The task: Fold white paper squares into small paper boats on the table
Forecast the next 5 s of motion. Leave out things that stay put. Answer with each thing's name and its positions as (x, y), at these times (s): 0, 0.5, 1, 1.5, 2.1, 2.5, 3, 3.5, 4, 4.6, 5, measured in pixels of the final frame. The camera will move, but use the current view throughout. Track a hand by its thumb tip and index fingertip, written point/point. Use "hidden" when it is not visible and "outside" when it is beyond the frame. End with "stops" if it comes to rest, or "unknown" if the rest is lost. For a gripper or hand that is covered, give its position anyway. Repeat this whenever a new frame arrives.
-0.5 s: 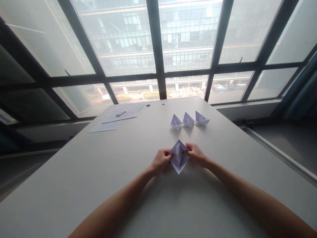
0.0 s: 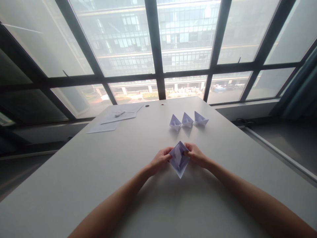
white paper boat: (180, 159) (180, 157) (179, 156) (175, 152) (160, 136) (161, 126) stops
left hand: (176, 157)/(179, 152) (176, 154)/(178, 152) (176, 153)/(177, 153) (171, 152)/(170, 151) (158, 136)/(154, 138) (159, 126)/(156, 127) (160, 125)/(157, 127) (150, 122)/(151, 123) (172, 156)/(168, 144) unknown
right hand: (183, 154)/(185, 152) (184, 153)/(180, 147) (183, 152)/(179, 146) (183, 145)/(182, 140) (188, 141)/(186, 139) (187, 142)/(185, 141) (187, 142)/(184, 142) (187, 142)/(184, 142) (181, 151)/(180, 140) (179, 156)/(178, 145) (180, 156)/(178, 145)

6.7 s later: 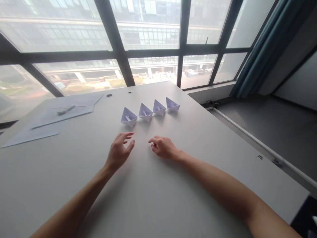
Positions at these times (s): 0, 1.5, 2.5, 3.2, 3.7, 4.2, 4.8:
white paper boat: (129, 118) (133, 170) (137, 165) (133, 142) (131, 140) (129, 151) (115, 163)
left hand: (134, 140)/(134, 134) (131, 155)/(129, 155) (127, 156)/(129, 147) (120, 153)/(106, 134) (120, 155)/(117, 139) (108, 153)/(112, 142) (89, 158)/(91, 146)
right hand: (153, 146)/(149, 143) (134, 156)/(135, 163) (145, 141)/(147, 144) (152, 128)/(156, 129) (149, 132)/(150, 131) (153, 132)/(155, 134) (149, 146)/(146, 131)

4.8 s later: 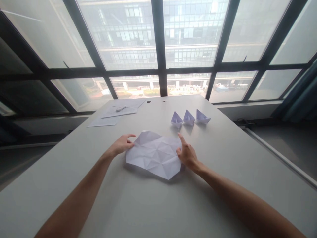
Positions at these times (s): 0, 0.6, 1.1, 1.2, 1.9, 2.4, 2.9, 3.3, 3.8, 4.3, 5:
white paper boat: (156, 155) (148, 165) (152, 170) (152, 171) (140, 173) (134, 177) (131, 173) stops
white paper boat: (177, 120) (177, 120) (177, 120) (177, 120) (177, 120) (177, 120) (176, 119) (175, 144) (179, 145) (180, 141) (181, 133)
left hand: (136, 146)/(137, 137) (157, 150)/(152, 140) (163, 154)/(160, 142) (163, 154)/(160, 142) (151, 146)/(150, 136) (158, 157)/(157, 146) (163, 130)/(162, 127) (171, 134)/(174, 137) (174, 136)/(176, 141) (171, 134)/(172, 139) (168, 131)/(168, 130)
right hand: (180, 149)/(179, 135) (164, 184)/(159, 182) (144, 210)/(146, 202) (142, 225)/(144, 206) (149, 203)/(147, 189) (169, 145)/(168, 137) (179, 129)/(176, 128) (179, 143)/(176, 145) (192, 134)/(194, 136) (190, 132)/(186, 132) (193, 132)/(191, 135)

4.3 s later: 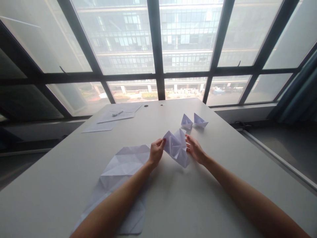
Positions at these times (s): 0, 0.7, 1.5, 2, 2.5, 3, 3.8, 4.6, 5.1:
white paper boat: (176, 147) (178, 138) (179, 138) (161, 153) (122, 178) (117, 191) (117, 189) (115, 188) (119, 190)
left hand: (167, 139)/(168, 145) (164, 136)/(165, 135) (165, 137)/(162, 130) (133, 165)/(139, 154) (80, 203)/(90, 184) (83, 230)/(89, 208) (78, 232)/(81, 205) (104, 174)/(103, 163) (107, 178)/(110, 168)
right hand: (186, 137)/(183, 137) (189, 137)/(187, 139) (194, 134)/(193, 137) (179, 138)/(180, 139) (142, 142)/(143, 145) (134, 144)/(132, 143) (148, 149)/(148, 144) (141, 152)/(143, 146) (128, 199)/(129, 170)

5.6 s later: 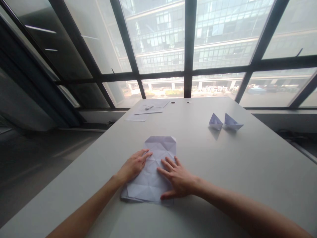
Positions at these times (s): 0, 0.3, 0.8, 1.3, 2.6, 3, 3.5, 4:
white paper boat: (215, 122) (215, 122) (215, 122) (215, 122) (192, 148) (194, 143) (195, 136) (202, 134)
left hand: (145, 159)/(152, 153) (164, 141)/(166, 137) (168, 138)/(168, 140) (168, 140)/(170, 137) (195, 136)/(195, 130) (192, 133)/(195, 138) (187, 129)/(190, 131) (195, 140)/(194, 133)
right hand: (162, 203)/(157, 169) (161, 202)/(156, 168) (161, 214)/(150, 186) (189, 131)/(188, 126) (198, 133)/(196, 135) (206, 130)/(207, 133) (202, 133)/(201, 135) (213, 130)/(214, 136)

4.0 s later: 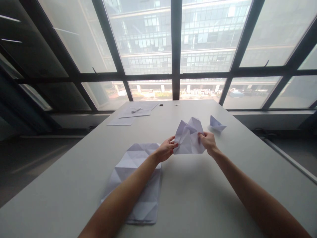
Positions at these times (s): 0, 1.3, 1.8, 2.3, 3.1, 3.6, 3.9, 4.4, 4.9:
white paper boat: (189, 137) (189, 131) (193, 130) (194, 133) (135, 179) (129, 188) (134, 187) (134, 180) (133, 186)
left hand: (181, 144)/(181, 137) (183, 141)/(185, 139) (178, 141)/(180, 137) (175, 136)/(175, 134) (102, 193)/(104, 177) (84, 219)/(94, 207) (108, 205)/(120, 179) (117, 230)/(134, 200) (130, 172)/(136, 157)
right hand: (198, 133)/(199, 139) (197, 131)/(199, 136) (209, 126)/(210, 130) (213, 125)/(212, 126) (151, 148)/(154, 150) (143, 154)/(143, 148) (143, 152)/(144, 147) (140, 169)/(144, 160) (142, 179)/(144, 161)

